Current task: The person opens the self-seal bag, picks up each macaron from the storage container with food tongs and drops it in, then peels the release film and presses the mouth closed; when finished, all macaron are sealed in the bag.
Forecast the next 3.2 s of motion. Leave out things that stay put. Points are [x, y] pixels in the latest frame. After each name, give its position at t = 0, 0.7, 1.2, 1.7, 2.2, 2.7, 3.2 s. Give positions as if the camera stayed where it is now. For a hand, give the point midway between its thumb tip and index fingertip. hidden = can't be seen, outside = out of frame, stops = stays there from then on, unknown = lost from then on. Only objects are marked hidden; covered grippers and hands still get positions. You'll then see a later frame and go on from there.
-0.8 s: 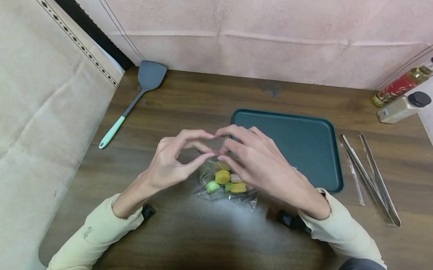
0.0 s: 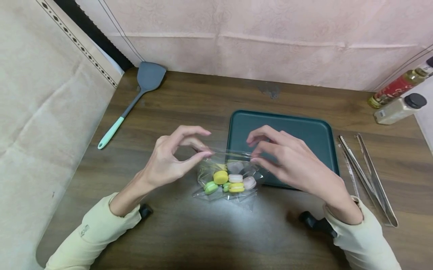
clear self-seal bag of macarons: [229, 177] [230, 177] [231, 176] [209, 173] [191, 151] [194, 146] [196, 141]
left hand: [207, 146] [205, 145] [204, 146] [177, 140] [163, 113] [171, 112] [173, 110]
right hand: [251, 161] [265, 165] [274, 167] [253, 160] [221, 128] [224, 122] [224, 118]

